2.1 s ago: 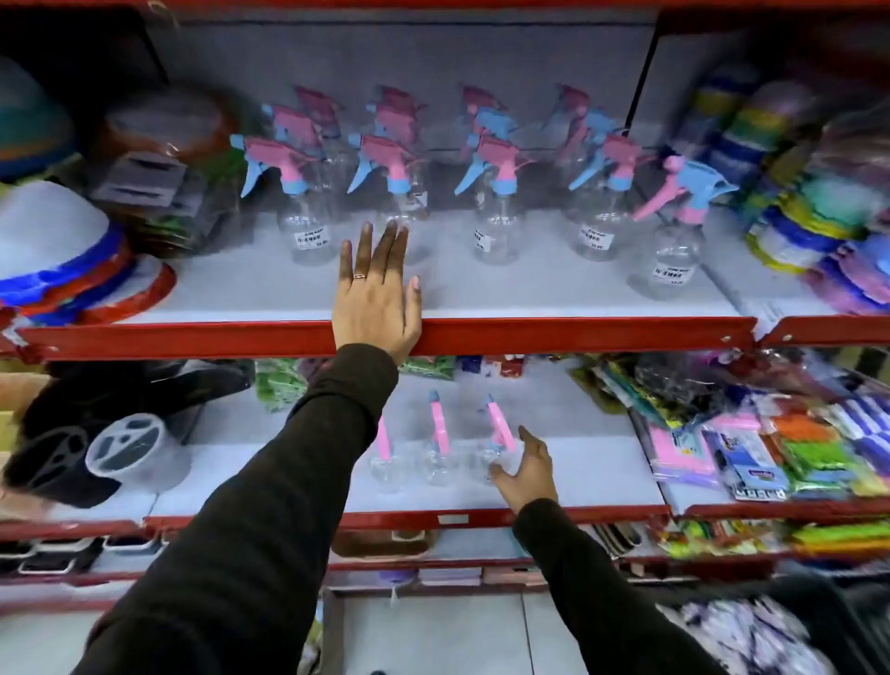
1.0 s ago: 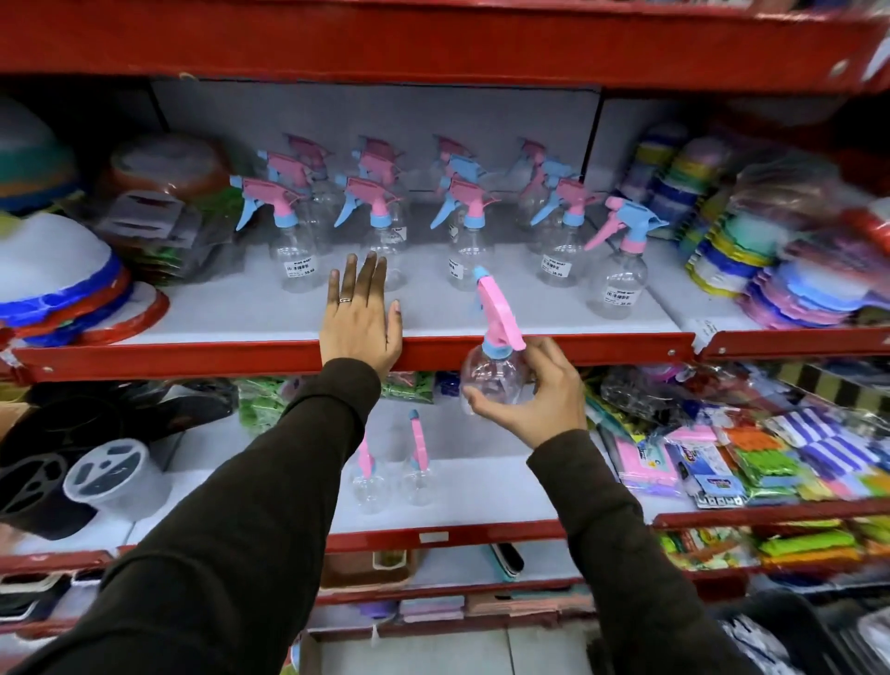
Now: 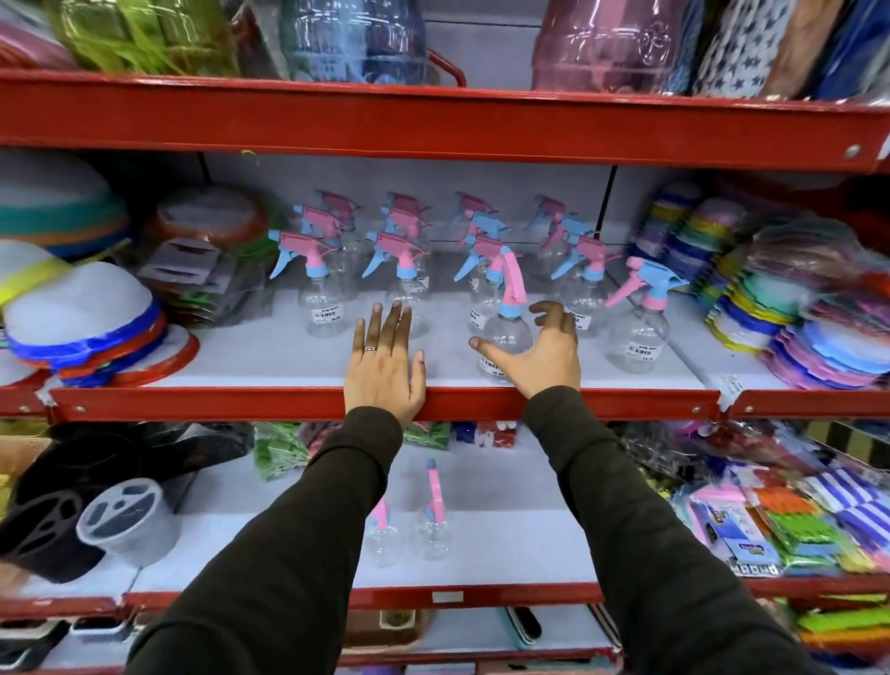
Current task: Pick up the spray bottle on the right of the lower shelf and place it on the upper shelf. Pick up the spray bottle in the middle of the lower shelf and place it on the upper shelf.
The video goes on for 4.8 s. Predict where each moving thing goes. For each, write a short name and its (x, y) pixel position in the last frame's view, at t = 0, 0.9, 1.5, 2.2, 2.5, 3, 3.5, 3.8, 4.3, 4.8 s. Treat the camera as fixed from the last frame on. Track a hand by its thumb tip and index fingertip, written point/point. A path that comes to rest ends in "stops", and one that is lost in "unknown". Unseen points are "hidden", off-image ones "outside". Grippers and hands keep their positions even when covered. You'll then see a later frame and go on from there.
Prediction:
clear spray bottle with pink head: (435, 522) (435, 522) (435, 522) (430, 515) (431, 513) (427, 478) (396, 328) (395, 323) stops
left hand: (417, 355)/(403, 311) (415, 355)/(403, 311) (371, 362)/(358, 317) (276, 359)/(263, 322) stops
right hand: (476, 340)/(528, 313) (486, 347)/(515, 315) (471, 403)/(470, 384) (416, 549)/(433, 510) (414, 544)/(436, 507) (393, 513)/(436, 471) (371, 358)/(417, 318) (372, 347)/(413, 319) (372, 347)/(419, 319) (368, 340)/(424, 318)

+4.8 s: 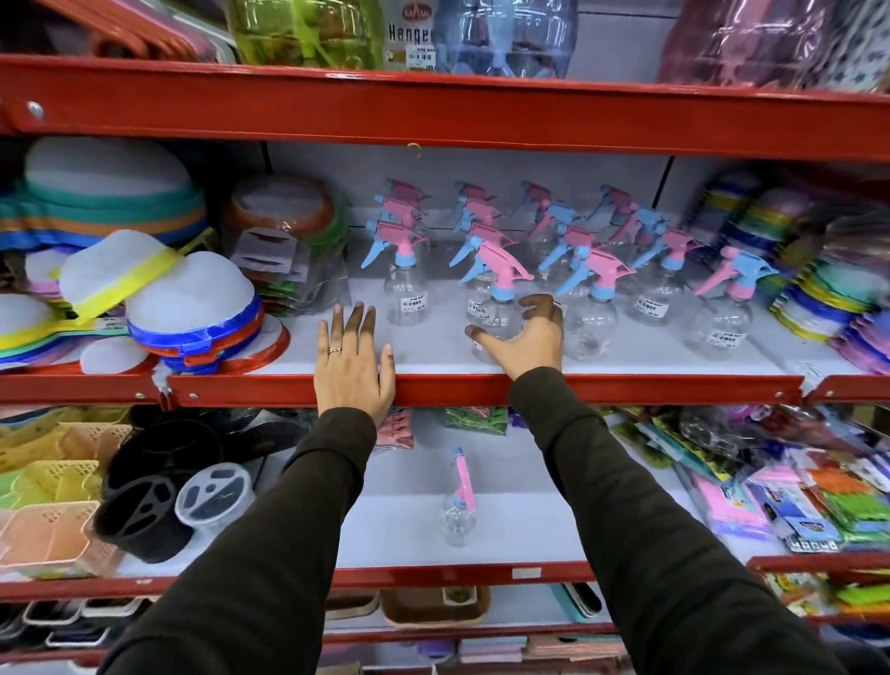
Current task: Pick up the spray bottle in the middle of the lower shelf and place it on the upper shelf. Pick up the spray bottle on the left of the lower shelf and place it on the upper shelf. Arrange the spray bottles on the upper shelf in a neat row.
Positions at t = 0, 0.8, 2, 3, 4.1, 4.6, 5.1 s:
clear spray bottle with pink head: (460, 507) (460, 507) (456, 466) (415, 311) (407, 309) stops
left hand: (385, 346)/(364, 313) (384, 348)/(365, 314) (382, 347)/(365, 313) (361, 347)/(345, 309) (365, 349)/(352, 321) (386, 329)/(386, 343) (385, 339)/(382, 333)
right hand: (470, 328)/(519, 306) (492, 384)/(502, 362) (433, 503)/(465, 454) (395, 342)/(428, 303) (395, 337)/(426, 298) (427, 342)/(431, 321) (421, 347)/(431, 321)

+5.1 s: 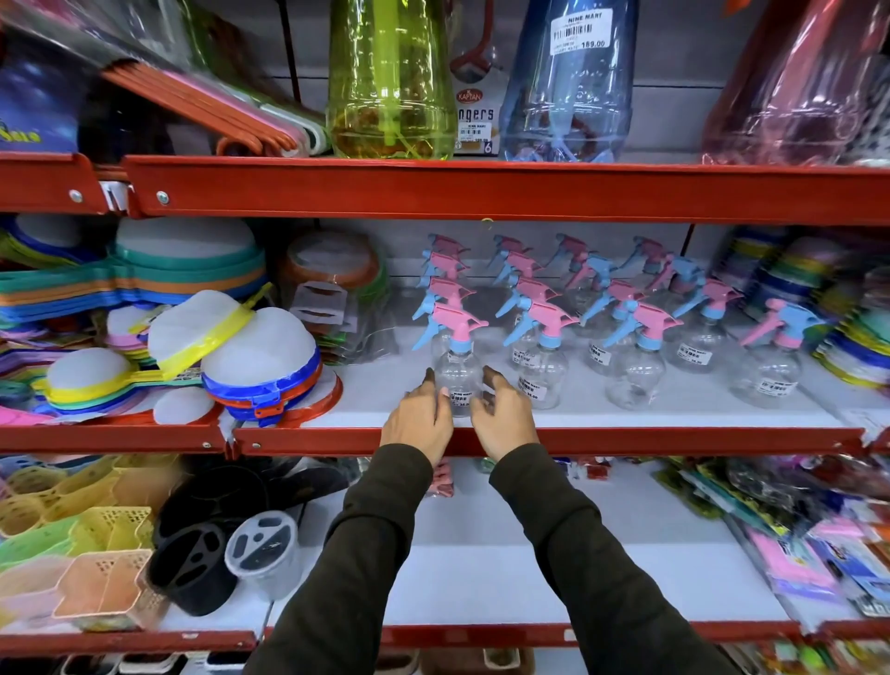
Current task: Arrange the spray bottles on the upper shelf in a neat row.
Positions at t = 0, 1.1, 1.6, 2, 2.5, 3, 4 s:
left hand: (441, 390)/(434, 383) (535, 381)/(523, 384) (540, 386)/(527, 383) (570, 391)/(563, 366) (646, 370)/(626, 361) (651, 379)/(629, 372) (789, 363)/(748, 356)
right hand: (474, 397)/(482, 371) (564, 390)/(567, 361) (569, 389)/(570, 364) (636, 393)/(625, 367) (668, 387)/(663, 364) (675, 393)/(664, 369) (814, 388)/(805, 369)

